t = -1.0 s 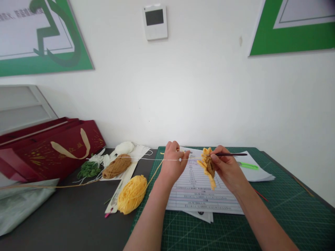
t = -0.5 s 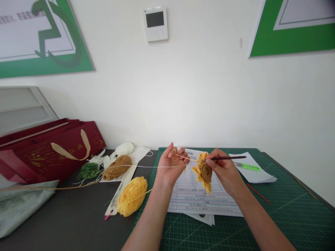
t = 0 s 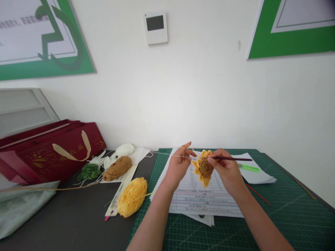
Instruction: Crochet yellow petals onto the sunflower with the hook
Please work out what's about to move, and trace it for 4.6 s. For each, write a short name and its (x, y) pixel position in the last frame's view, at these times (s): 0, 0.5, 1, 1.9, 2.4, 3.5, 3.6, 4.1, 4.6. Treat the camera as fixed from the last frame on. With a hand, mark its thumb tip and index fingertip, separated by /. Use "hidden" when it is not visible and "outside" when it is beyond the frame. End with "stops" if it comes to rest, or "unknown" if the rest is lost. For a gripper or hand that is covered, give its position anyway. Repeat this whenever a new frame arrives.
crocheted sunflower: (205, 167) (201, 170) (202, 169) (202, 170) (203, 169) (210, 151) stops
dark-handled crochet hook: (229, 159) (230, 164) (229, 162) (231, 167) (232, 175) (228, 163) (227, 163) (230, 163) (237, 166)
thin white wire: (167, 154) (167, 151) (160, 149) (154, 145) (150, 148) (158, 202) (161, 204) (140, 201) (145, 200)
left hand: (195, 161)/(193, 146) (199, 157)/(193, 145) (201, 160)/(192, 144) (199, 159)/(191, 146) (202, 159)/(191, 145) (200, 159)/(197, 155) (201, 161)/(198, 156) (203, 161)/(197, 151) (200, 159)/(194, 144)
right hand: (207, 158)/(210, 159) (205, 161)/(206, 162) (207, 158)/(208, 160) (207, 163)/(207, 164) (207, 163)/(205, 165) (217, 157)/(217, 160) (218, 155)/(216, 158) (219, 156)/(216, 154) (218, 159)/(220, 164)

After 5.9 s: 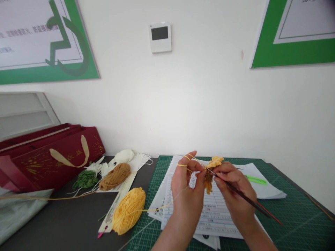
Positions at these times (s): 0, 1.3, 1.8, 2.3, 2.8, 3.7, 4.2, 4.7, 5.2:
crocheted sunflower: (211, 169) (208, 177) (206, 175) (211, 190) (206, 192) (206, 192) (208, 196) (211, 191) (209, 190)
dark-handled crochet hook: (237, 190) (246, 177) (231, 173) (238, 192) (240, 199) (257, 181) (249, 172) (247, 179) (240, 201)
thin white wire: (162, 211) (124, 184) (143, 158) (142, 162) (145, 167) (147, 168) (147, 168) (135, 180) (134, 191)
left hand: (203, 170)/(195, 153) (206, 171)/(198, 156) (205, 170)/(198, 157) (214, 179)/(206, 161) (209, 178)/(201, 169) (205, 187)/(208, 161) (209, 188)/(209, 167) (215, 181)/(210, 163) (215, 177)/(205, 155)
right hand: (214, 179)/(219, 182) (228, 172)/(224, 173) (217, 166)/(218, 176) (214, 178)/(214, 183) (214, 179)/(213, 180) (235, 178)/(235, 177) (237, 172)/(234, 175) (223, 174)/(224, 175) (215, 179)/(216, 182)

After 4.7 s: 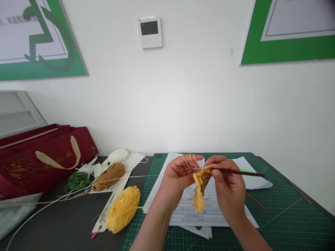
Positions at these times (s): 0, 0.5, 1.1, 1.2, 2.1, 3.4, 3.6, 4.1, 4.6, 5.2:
crocheted sunflower: (202, 185) (200, 184) (210, 185) (209, 184) (207, 184) (209, 188) (209, 187) (210, 185) (209, 185) (207, 175)
dark-handled crochet hook: (234, 172) (228, 193) (230, 170) (229, 167) (239, 165) (251, 183) (257, 189) (255, 183) (247, 186) (233, 192)
thin white wire: (126, 178) (126, 190) (133, 185) (131, 185) (123, 193) (135, 198) (137, 198) (131, 191) (137, 200) (131, 193)
left hand: (205, 175)/(201, 159) (205, 171)/(196, 151) (206, 174)/(196, 151) (208, 175)/(197, 151) (206, 170)/(202, 156) (204, 168)/(202, 159) (203, 168)/(201, 159) (208, 171)/(202, 158) (209, 173)/(202, 158) (208, 171)/(199, 157)
right hand: (213, 168)/(213, 170) (206, 173)/(206, 177) (211, 168)/(212, 169) (213, 167)/(212, 168) (226, 166)/(223, 167) (221, 176)/(221, 177) (222, 178)/(221, 178) (226, 177)/(226, 176) (218, 178)/(220, 178) (211, 177)/(214, 182)

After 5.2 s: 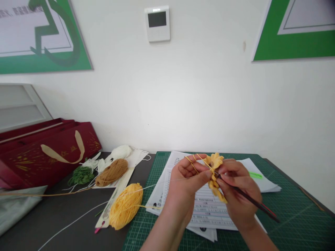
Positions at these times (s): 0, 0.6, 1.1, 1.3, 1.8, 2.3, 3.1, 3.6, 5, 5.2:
crocheted sunflower: (216, 176) (211, 180) (211, 181) (213, 183) (214, 179) (221, 197) (217, 201) (217, 195) (213, 177) (215, 183)
dark-handled crochet hook: (245, 195) (251, 196) (241, 167) (239, 171) (240, 214) (265, 177) (256, 169) (243, 165) (245, 185) (249, 196)
thin white wire: (136, 191) (156, 208) (143, 196) (126, 188) (147, 196) (145, 185) (136, 183) (132, 184) (158, 202) (152, 206)
left hand: (218, 172)/(206, 157) (210, 170)/(204, 156) (213, 171)/(209, 162) (214, 170)/(209, 164) (217, 172)/(209, 159) (216, 179)/(214, 167) (214, 181)/(212, 172) (213, 176)/(205, 173) (215, 177)/(197, 141) (217, 180)/(200, 142)
right hand: (219, 179)/(224, 184) (220, 179)/(220, 177) (226, 164)/(227, 171) (221, 167)/(226, 173) (217, 178)/(213, 184) (240, 173)/(241, 172) (240, 168)/(238, 170) (229, 165)/(227, 167) (219, 178)/(216, 176) (218, 182)/(213, 179)

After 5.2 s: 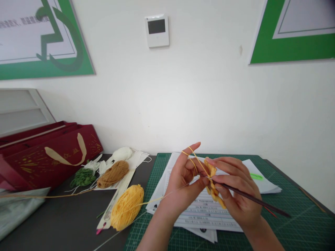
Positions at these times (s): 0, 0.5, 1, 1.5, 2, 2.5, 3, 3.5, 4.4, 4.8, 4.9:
crocheted sunflower: (213, 183) (211, 197) (206, 190) (205, 191) (206, 192) (205, 194) (208, 194) (213, 196) (219, 203) (223, 206) (225, 206)
dark-handled crochet hook: (246, 196) (244, 184) (238, 179) (237, 182) (237, 183) (235, 183) (235, 180) (233, 176) (246, 184) (255, 193) (255, 191)
thin white wire: (152, 206) (142, 200) (143, 200) (150, 198) (145, 190) (138, 184) (146, 190) (170, 205) (180, 212) (183, 215) (185, 216)
left hand: (215, 180)/(199, 144) (212, 175)/(198, 144) (208, 172)/(196, 147) (206, 170)/(198, 149) (201, 165)/(192, 149) (195, 161)/(188, 149) (209, 174)/(196, 145) (206, 173)/(207, 153) (213, 179)/(211, 156) (222, 186)/(215, 159) (222, 186)/(219, 165)
right hand: (216, 183)/(211, 180) (219, 178)/(214, 175) (215, 173)/(216, 170) (214, 165)/(211, 173) (214, 165)/(212, 173) (212, 166)/(209, 175) (214, 164)/(211, 172) (215, 162)/(213, 175) (225, 168)/(221, 174) (230, 174)/(231, 176) (232, 176)/(232, 178)

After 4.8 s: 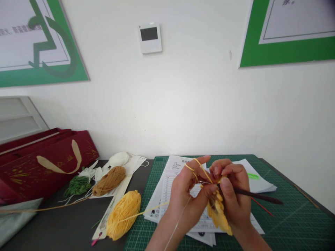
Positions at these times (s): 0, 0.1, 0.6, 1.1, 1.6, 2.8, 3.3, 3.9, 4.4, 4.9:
crocheted sunflower: (218, 208) (219, 209) (206, 206) (198, 202) (195, 199) (196, 199) (198, 201) (198, 201) (197, 203) (201, 204)
dark-handled crochet hook: (247, 193) (248, 191) (234, 183) (229, 186) (231, 208) (224, 199) (229, 204) (228, 203) (228, 210) (230, 207)
thin white wire: (179, 220) (181, 221) (184, 215) (169, 211) (156, 209) (158, 216) (158, 215) (160, 218) (159, 219) (157, 217)
left hand: (217, 188)/(209, 161) (216, 188)/(213, 167) (211, 183)/(209, 177) (199, 180)/(196, 171) (203, 184)/(192, 165) (199, 181)/(192, 166) (198, 178)/(194, 165) (202, 183)/(200, 173) (203, 186)/(201, 178) (203, 184)/(201, 174)
right hand: (224, 176)/(225, 178) (225, 177)/(226, 180) (225, 182)/(221, 179) (226, 195)/(205, 177) (205, 179)/(205, 180) (197, 181)/(201, 185) (203, 181)/(204, 189) (201, 183)/(201, 186) (199, 187)/(202, 192) (195, 185)/(191, 186)

